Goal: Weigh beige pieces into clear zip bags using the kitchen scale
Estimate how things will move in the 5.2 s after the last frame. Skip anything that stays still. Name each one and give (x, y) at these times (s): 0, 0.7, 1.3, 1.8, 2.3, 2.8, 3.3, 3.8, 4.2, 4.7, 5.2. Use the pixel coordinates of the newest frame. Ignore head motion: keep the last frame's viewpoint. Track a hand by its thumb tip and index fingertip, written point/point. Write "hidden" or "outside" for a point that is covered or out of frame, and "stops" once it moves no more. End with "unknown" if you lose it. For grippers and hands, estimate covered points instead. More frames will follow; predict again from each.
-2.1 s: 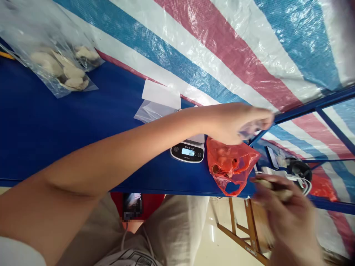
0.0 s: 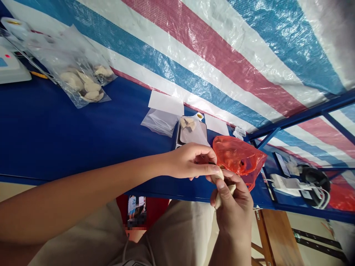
handful of beige pieces: (225, 188) (247, 141) (229, 155) (223, 144) (230, 144) (226, 149) (223, 149) (217, 160) (214, 146) hidden hidden
dark-edged beige piece: (219, 175) (232, 135) (211, 154) (206, 140) (199, 132) (199, 132) (199, 132) (199, 132) (201, 134) hidden hidden
left hand: (222, 174)/(213, 169) (181, 105)/(173, 117) (196, 154)/(193, 148) (197, 138)/(196, 141) (190, 130)/(185, 137) (174, 119)/(163, 128) (175, 121)/(163, 129) (199, 146)/(199, 135) (192, 140)/(199, 134) (196, 140)/(200, 141) (196, 140)/(199, 139)
right hand: (216, 179)/(220, 172) (236, 141)/(237, 135) (215, 155)/(214, 154) (211, 144)/(210, 144) (217, 141)/(218, 143) (229, 133)/(226, 146) (226, 134)/(222, 147) (212, 147)/(208, 151) (206, 141)/(201, 134) (203, 142)/(201, 142) (206, 138)/(206, 144)

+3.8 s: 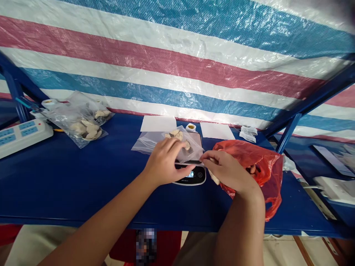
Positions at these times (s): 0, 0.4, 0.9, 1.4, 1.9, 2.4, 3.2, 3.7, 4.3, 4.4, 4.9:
handful of beige pieces: (214, 174) (205, 158) hidden hidden hidden hidden (241, 177) (233, 175) (195, 154) stops
left hand: (188, 162)/(184, 150) (182, 156)/(188, 148) (184, 155)/(188, 155) (185, 155)/(187, 154) (184, 156)/(186, 156) (185, 157)/(181, 155) (185, 153)/(181, 154) (180, 154)/(178, 156) (184, 155)/(183, 157) stops
right hand: (204, 159)/(201, 165) (194, 154)/(189, 147) (195, 155)/(193, 156) (196, 150)/(195, 157) (196, 152)/(194, 157) (188, 150)/(186, 155) (222, 160)/(227, 168) (223, 161)/(223, 165) (196, 156)/(196, 153) (195, 154)/(195, 154) (196, 146)/(198, 155)

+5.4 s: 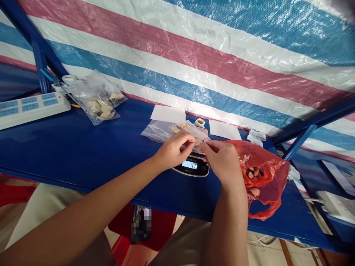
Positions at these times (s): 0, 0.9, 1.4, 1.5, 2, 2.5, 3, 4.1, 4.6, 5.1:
red plastic bag: (261, 174) (261, 174) (261, 174) (261, 174) (261, 174) (261, 174) (261, 174) (261, 174) (261, 174) (247, 169)
left hand: (192, 144)/(194, 147) (163, 121)/(148, 130) (158, 125)/(162, 129) (157, 129)/(158, 134) (158, 133)/(157, 136) (162, 127)/(163, 129) (164, 120)/(148, 129) (166, 123)/(162, 123) stops
right hand: (201, 143)/(199, 151) (241, 141)/(259, 161) (255, 156)/(255, 152) (258, 160)/(259, 156) (246, 153)/(246, 151) (240, 151)/(240, 148) (242, 137)/(240, 138) (267, 165)/(263, 170) (248, 190)/(246, 184) (251, 190)/(253, 187)

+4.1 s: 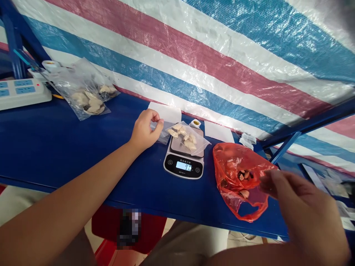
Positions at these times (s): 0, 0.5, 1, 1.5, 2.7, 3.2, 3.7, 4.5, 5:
beige chunk: hidden hidden hidden hidden hidden hidden (245, 195) (188, 136) (190, 137)
right hand: (259, 169)/(254, 173) (239, 192)/(237, 186) (242, 193)/(244, 189) (238, 174)/(246, 168) (237, 165)/(235, 161) unknown

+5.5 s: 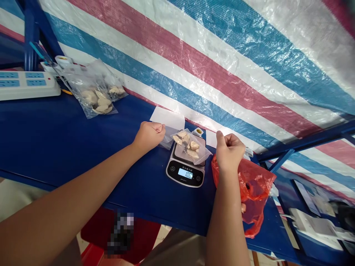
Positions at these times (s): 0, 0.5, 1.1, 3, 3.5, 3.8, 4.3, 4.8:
red plastic bag: (252, 191) (252, 191) (252, 191) (247, 188) (242, 190) (244, 191) (253, 183) (253, 183)
beige chunk: (194, 146) (194, 146) (198, 143) (240, 197) hidden hidden hidden hidden
left hand: (166, 127)/(151, 133) (166, 128)/(160, 129) stops
right hand: (219, 132)/(223, 147) (200, 138)/(202, 139) (196, 142)/(197, 143) (240, 193)/(238, 204) (251, 201)/(248, 203) (252, 184)/(241, 171) (252, 182)/(265, 197) (218, 147)/(213, 141)

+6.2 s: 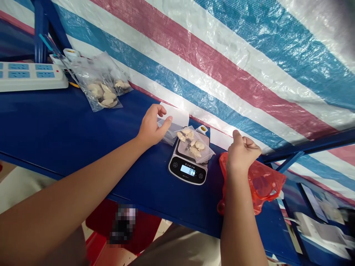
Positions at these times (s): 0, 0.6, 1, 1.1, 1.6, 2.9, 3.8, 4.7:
small beige slice: (200, 146) (200, 146) (200, 146) (200, 146) (199, 146) (211, 148) (214, 158) hidden
left hand: (169, 118)/(164, 116) (170, 122)/(156, 128) (169, 123)/(157, 128) (169, 123)/(158, 128) (169, 124)/(158, 129) (169, 125)/(158, 129) (169, 125)/(158, 129) (182, 136)/(185, 135)
right hand: (235, 131)/(243, 151) (217, 132)/(221, 142) (203, 141)/(208, 141) (200, 143)/(205, 143) (197, 147)/(201, 146) (213, 142)/(217, 136) (217, 158)/(217, 152) (212, 150)/(216, 145)

